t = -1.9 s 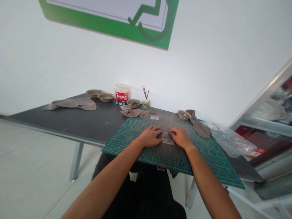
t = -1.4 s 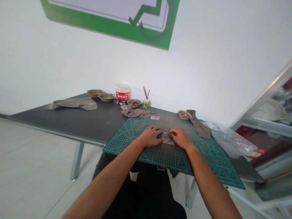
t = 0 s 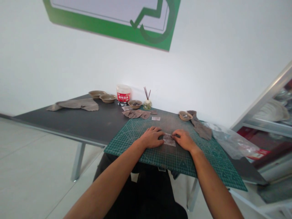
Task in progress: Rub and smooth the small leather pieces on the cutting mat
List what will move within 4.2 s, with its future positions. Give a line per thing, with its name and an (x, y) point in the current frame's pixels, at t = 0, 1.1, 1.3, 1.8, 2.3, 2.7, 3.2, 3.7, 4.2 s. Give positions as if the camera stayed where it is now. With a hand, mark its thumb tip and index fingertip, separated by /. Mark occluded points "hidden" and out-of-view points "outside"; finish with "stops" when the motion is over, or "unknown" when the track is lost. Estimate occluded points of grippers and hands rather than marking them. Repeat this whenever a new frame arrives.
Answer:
small brown leather piece: (172, 137) (168, 137) (173, 136) (169, 140) (167, 139) (169, 140) (168, 138) (167, 136) (168, 135)
right hand: (171, 137)/(171, 137) (169, 138)/(169, 137) (173, 137)/(172, 137) (168, 141)/(168, 140) (167, 141)/(166, 140) (168, 141)/(168, 141) (167, 139)/(167, 139) (168, 137)/(167, 137) (169, 136)/(168, 136)

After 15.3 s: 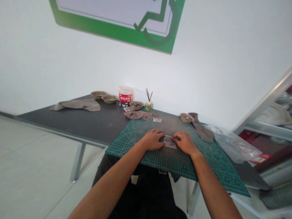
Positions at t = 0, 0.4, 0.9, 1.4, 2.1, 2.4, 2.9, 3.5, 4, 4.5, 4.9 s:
small brown leather piece: (173, 139) (172, 138) (174, 138) (173, 141) (167, 140) (171, 141) (170, 140) (171, 141) (169, 141) stops
right hand: (172, 139)/(173, 139) (172, 138)/(172, 138) (173, 139)/(174, 139) (172, 141)/(172, 141) (167, 141)/(166, 140) (170, 141)/(170, 141) (169, 141)/(169, 141) (170, 141)/(170, 141) (169, 143)/(169, 142) stops

